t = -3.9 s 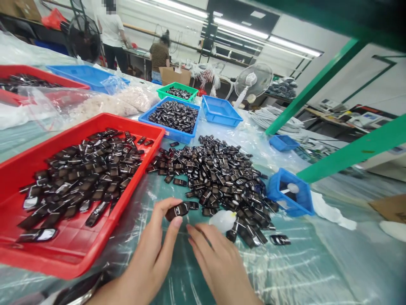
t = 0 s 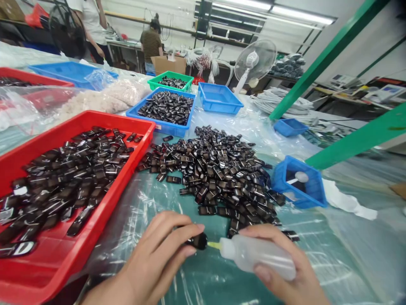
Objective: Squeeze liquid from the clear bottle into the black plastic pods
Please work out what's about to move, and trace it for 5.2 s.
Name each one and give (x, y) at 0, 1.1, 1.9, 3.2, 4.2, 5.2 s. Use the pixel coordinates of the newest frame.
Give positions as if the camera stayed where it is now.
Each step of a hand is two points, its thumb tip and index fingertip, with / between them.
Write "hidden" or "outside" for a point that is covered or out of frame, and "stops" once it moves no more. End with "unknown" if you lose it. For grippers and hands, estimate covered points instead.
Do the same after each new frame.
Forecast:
clear squeeze bottle with yellow nozzle: (257, 256) (258, 258) (260, 259) (230, 223) (212, 217) (212, 217)
black plastic pod: (196, 241) (197, 250) (196, 245) (171, 210) (179, 232) hidden
left hand: (187, 243)/(202, 228) (188, 257)/(202, 239) (185, 252)/(204, 228) (170, 216)/(181, 201) (173, 235)/(189, 217) unknown
right hand: (257, 258)/(244, 235) (261, 264)/(244, 240) (260, 270)/(246, 238) (229, 229)/(227, 211) (207, 234)/(198, 240) (252, 217)/(253, 216)

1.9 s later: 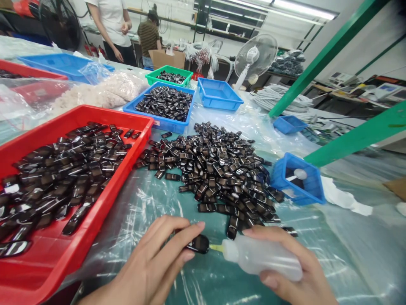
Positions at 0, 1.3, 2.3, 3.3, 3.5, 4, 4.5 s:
clear squeeze bottle with yellow nozzle: (261, 258) (231, 220) (212, 214) (212, 214) (213, 214) (243, 216) (262, 235)
black plastic pod: (197, 244) (172, 207) (181, 228) hidden hidden hidden hidden
black plastic pod: (173, 176) (173, 176) (173, 176) (173, 176) (172, 176) (177, 206) (183, 209)
left hand: (185, 251)/(204, 226) (169, 214)/(180, 199) (173, 234)/(189, 216) unknown
right hand: (261, 269)/(247, 236) (229, 226)/(227, 209) (208, 233)/(198, 238) (253, 215)/(254, 213) (217, 223)/(225, 195) (240, 218)/(239, 204) (257, 235)/(248, 211)

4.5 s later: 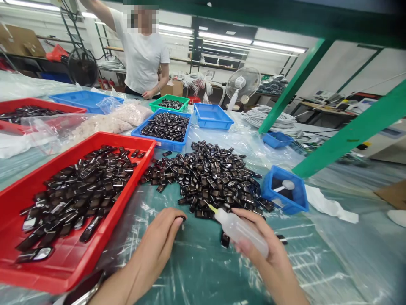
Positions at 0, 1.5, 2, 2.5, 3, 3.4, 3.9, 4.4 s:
clear squeeze bottle with yellow nozzle: (242, 233) (238, 253) (238, 254) (236, 255) (236, 256) (235, 256) (237, 248) (213, 219)
black plastic pod: (181, 219) (188, 250) (189, 253) (184, 258) (187, 261) (187, 260) (182, 245) (165, 227)
left hand: (179, 219)/(187, 221) (189, 255)/(195, 241) (190, 258)/(196, 244) (186, 254)/(198, 251) (190, 273)/(195, 254) (189, 267)/(196, 252) (183, 251)/(192, 235) (166, 231)/(176, 221)
right hand: (238, 233)/(233, 216) (238, 255)/(230, 240) (240, 256)/(230, 242) (236, 260)/(229, 243) (239, 265)/(230, 245) (239, 264)/(229, 244) (239, 248)/(228, 234) (212, 225)/(215, 210)

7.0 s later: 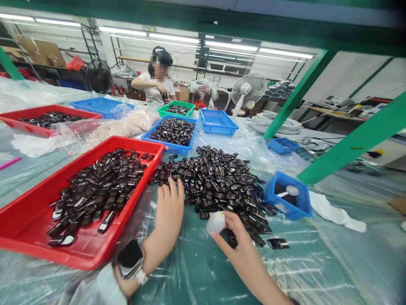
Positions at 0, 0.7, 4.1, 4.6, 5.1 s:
clear squeeze bottle with yellow nozzle: (216, 223) (224, 224) hidden hidden (237, 242)
black plastic pod: hidden (194, 214) (189, 241) (193, 237) (194, 244)
left hand: (180, 195)/(181, 183) (192, 212)/(198, 212) (196, 248)/(200, 232) (187, 241)/(200, 226) (191, 248)/(202, 232)
right hand: (214, 230)/(217, 215) (223, 227)/(223, 214) unknown

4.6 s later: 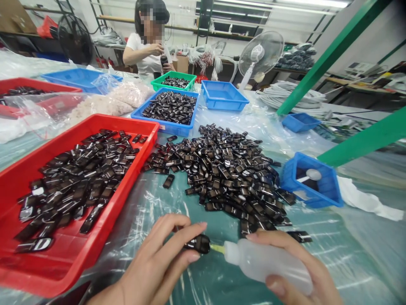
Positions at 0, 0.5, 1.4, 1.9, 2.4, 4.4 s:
black plastic pod: (198, 244) (200, 256) (196, 254) (201, 263) (205, 279) (197, 259)
left hand: (191, 249)/(207, 228) (196, 263)/(210, 238) (193, 268)/(203, 239) (194, 274)/(207, 245) (200, 292)/(211, 259) (192, 266)/(201, 241)

